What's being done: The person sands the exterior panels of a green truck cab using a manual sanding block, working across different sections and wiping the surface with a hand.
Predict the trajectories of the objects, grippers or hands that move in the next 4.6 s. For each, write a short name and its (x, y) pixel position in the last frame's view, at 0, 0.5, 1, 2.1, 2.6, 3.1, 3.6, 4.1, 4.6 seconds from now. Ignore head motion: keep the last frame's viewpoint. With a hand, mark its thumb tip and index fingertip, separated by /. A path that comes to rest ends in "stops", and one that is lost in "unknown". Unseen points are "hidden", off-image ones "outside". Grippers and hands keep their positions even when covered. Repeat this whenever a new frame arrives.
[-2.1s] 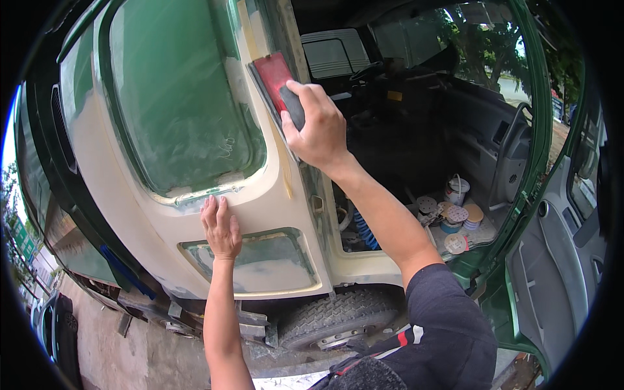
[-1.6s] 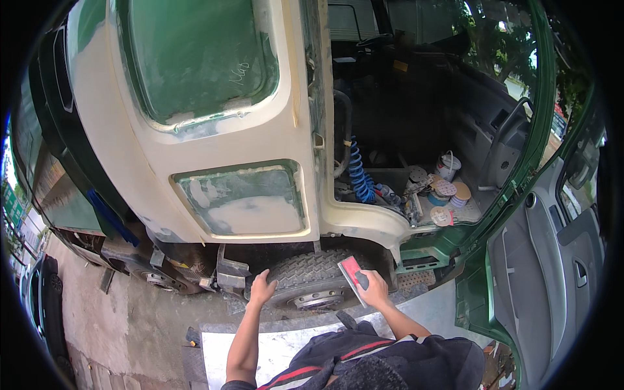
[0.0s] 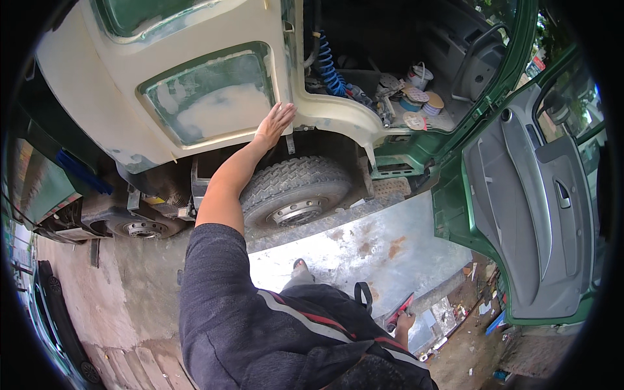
red sanding block with dark gray handle: (399, 313) (392, 298) (385, 283) (362, 307) (353, 310) (363, 310) (365, 306) (332, 239) (315, 17)
left hand: (281, 132)/(293, 114) (280, 268)/(274, 262) (265, 322)/(263, 324) (242, 293)/(242, 292) (243, 283)/(244, 282) (258, 301)/(258, 303) (254, 299)/(250, 296) (191, 169)/(188, 160) (195, 27)/(191, 16)
right hand: (398, 311)/(404, 310) (380, 339)/(385, 340) (383, 282)/(392, 277) (362, 307)/(371, 304) (351, 312)/(361, 308) (360, 312)/(370, 309) (363, 307)/(373, 302) (332, 239)/(343, 234) (321, 20)/(332, 8)

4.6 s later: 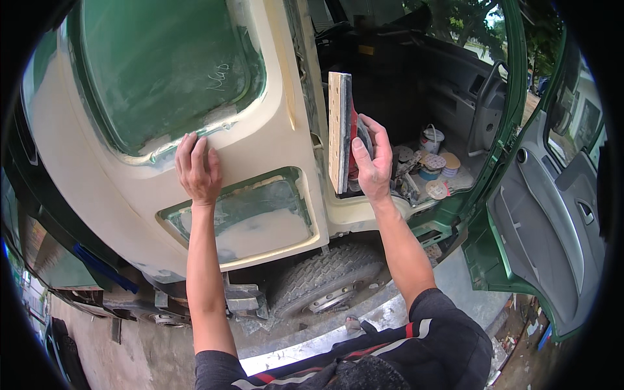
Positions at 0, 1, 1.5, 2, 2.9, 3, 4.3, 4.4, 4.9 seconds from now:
red sanding block with dark gray handle: (345, 134) (325, 174) (317, 146) (322, 101) (320, 103) (319, 114) (310, 139) (300, 121) (311, 148)
left hand: (209, 148)/(203, 136) (186, 162)/(178, 144) (192, 160)/(184, 142) (205, 155)/(196, 137) (201, 158)/(191, 139) (201, 158)/(191, 139) (189, 165)/(178, 148) (191, 163)/(180, 147) (186, 166)/(175, 149)
right hand: (355, 139)/(361, 118) (334, 188)/(334, 166) (323, 158)/(324, 134) (334, 108)/(338, 87) (329, 125)/(334, 102) (328, 130)/(333, 106) (313, 156)/(318, 124) (307, 143)/(311, 110) (314, 165)/(316, 133)

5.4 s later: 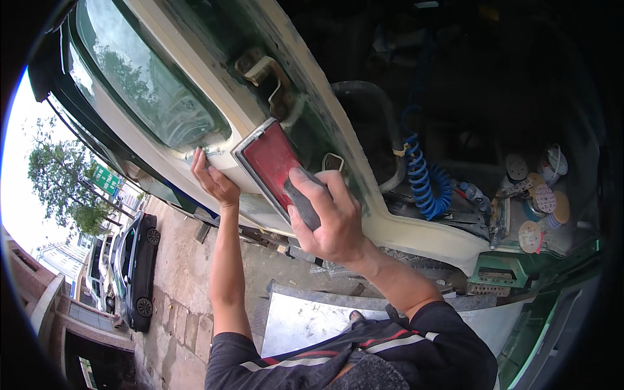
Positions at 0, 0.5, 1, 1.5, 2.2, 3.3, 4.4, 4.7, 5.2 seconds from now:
red sanding block with dark gray handle: (282, 175) (282, 175) (301, 199) (292, 187) (315, 212) (332, 188) (321, 134) (329, 164) (347, 178)
left hand: (211, 167)/(202, 151) (210, 167)/(202, 151) (212, 169)/(202, 151) (212, 168)/(202, 150) (214, 167)/(205, 148) (223, 161)/(211, 144) stops
right hand: (298, 211)/(297, 176) (299, 211)/(296, 177) (309, 226)/(308, 195) (309, 220)/(311, 191) (321, 232)/(325, 207) (330, 205)/(341, 176) (319, 159)/(337, 114) (325, 180)/(345, 138) (342, 207)/(367, 171)

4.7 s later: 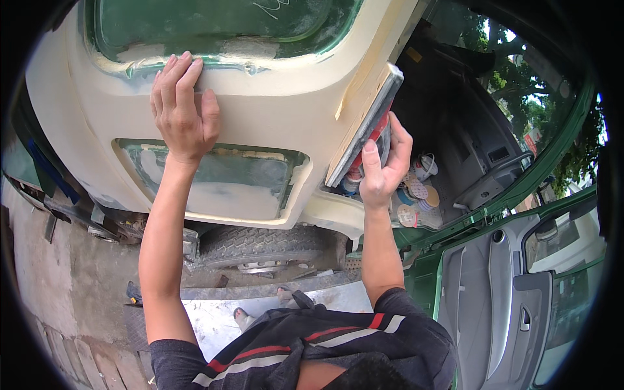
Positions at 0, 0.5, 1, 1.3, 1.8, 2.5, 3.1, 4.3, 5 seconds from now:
red sanding block with dark gray handle: (368, 128) (352, 145) (343, 170) (335, 178) (342, 150) (353, 332) (334, 344) hidden hidden
left hand: (203, 89)/(199, 58) (200, 88)/(196, 58) (203, 87)/(199, 57) (203, 89)/(200, 58) (212, 85)/(206, 55) (291, 207)/(314, 202) (150, 83)/(128, 63) (180, 156)/(180, 123) unknown
right hand: (369, 140)/(389, 113) (349, 169)/(369, 142) (342, 180)/(361, 154) (337, 188)/(353, 164) (335, 172)/(351, 150) (343, 331)/(351, 329) (332, 350)/(341, 348) (313, 340)/(322, 341) unknown

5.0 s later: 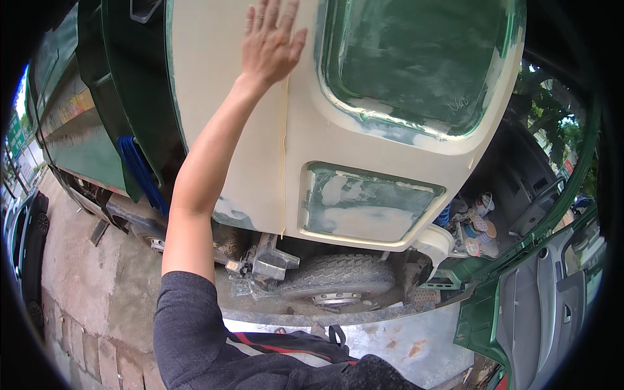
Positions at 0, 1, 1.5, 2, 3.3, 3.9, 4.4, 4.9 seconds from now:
red sanding block with dark gray handle: hidden (343, 291) (332, 138) (311, 124) hidden hidden (328, 118) (316, 97)
left hand: (301, 41)/(291, 9) (240, 66)/(235, 39) (233, 85)/(231, 57) (224, 98)/(221, 70) unknown

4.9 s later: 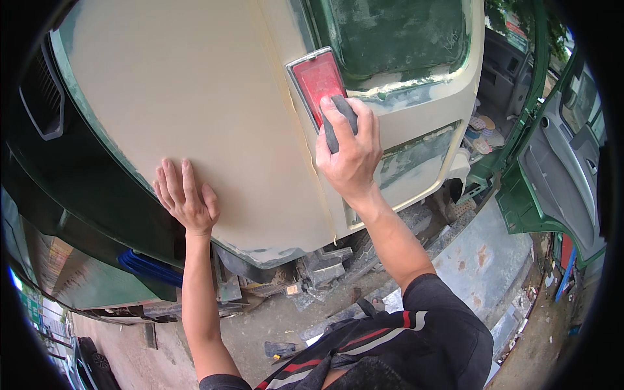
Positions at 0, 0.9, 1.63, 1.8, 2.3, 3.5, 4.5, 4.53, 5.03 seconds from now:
red sanding block with dark gray handle: (325, 100) (317, 106) (334, 144) (318, 84) (332, 146) (337, 95) (356, 91) (354, 83) (335, 150)
right hand: (327, 130)/(324, 98) (324, 142)/(320, 113) (334, 163)/(330, 139) (328, 127)/(319, 96) (335, 164)/(330, 140) (341, 123)/(335, 100) (346, 123)/(349, 99) (350, 110)/(352, 82) (333, 166)/(335, 151)

